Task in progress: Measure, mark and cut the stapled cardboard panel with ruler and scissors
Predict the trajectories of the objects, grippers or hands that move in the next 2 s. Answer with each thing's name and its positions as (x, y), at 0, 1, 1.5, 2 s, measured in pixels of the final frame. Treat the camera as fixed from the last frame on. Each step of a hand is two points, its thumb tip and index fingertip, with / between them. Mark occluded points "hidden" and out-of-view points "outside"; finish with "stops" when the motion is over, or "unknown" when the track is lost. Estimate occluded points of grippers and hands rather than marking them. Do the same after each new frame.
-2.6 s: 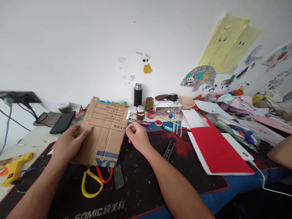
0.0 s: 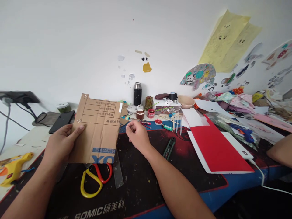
brown printed cardboard panel: (96, 130) (99, 134) stops
left hand: (85, 125)/(83, 128) (90, 126)/(89, 128) stops

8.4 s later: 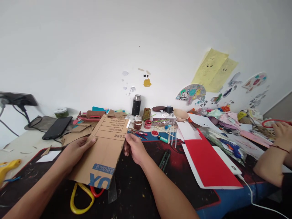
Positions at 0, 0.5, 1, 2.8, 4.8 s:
brown printed cardboard panel: (103, 150) (104, 146) (106, 147) (105, 147) (104, 144)

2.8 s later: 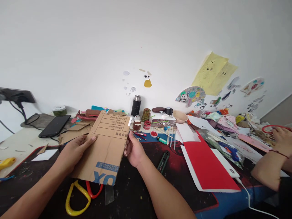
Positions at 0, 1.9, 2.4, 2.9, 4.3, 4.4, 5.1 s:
right hand: (129, 129)/(124, 139) (123, 136)/(125, 138) (122, 135)/(124, 139) (129, 130)/(126, 137) (127, 132)/(124, 142) (128, 130)/(125, 141) (128, 128)/(126, 142)

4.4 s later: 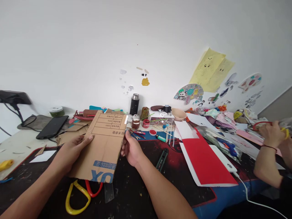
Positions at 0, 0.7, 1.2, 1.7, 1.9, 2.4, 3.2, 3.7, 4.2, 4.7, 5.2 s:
right hand: (126, 129)/(123, 140) (126, 127)/(124, 141) (125, 128)/(123, 140) (123, 130)/(120, 141) (122, 130)/(120, 142) (127, 127)/(123, 140) (123, 130)/(120, 143) (125, 129)/(122, 141) (122, 130)/(120, 142) (120, 134)/(119, 144) (126, 127)/(122, 140)

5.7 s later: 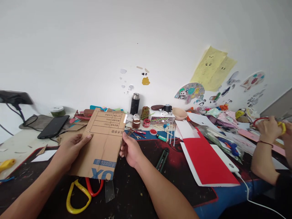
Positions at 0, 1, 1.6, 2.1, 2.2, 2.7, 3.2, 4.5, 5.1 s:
brown printed cardboard panel: (101, 143) (98, 140) (96, 139) (98, 139) (99, 139) (101, 140) (98, 139) (101, 143) (101, 141)
left hand: (97, 135)/(92, 140) (93, 132)/(92, 137) (91, 131)/(90, 135) (92, 131)/(91, 135) (92, 131)/(91, 135) (97, 136)/(93, 138) (95, 133)/(91, 134) (94, 135)/(95, 132) (94, 137)/(94, 139)
right hand: (122, 130)/(121, 142) (120, 134)/(119, 144) (115, 139)/(115, 145) (124, 130)/(120, 141) (123, 130)/(121, 141) (124, 129)/(126, 139) (126, 129)/(125, 137) (124, 131)/(127, 142) (125, 131)/(126, 141)

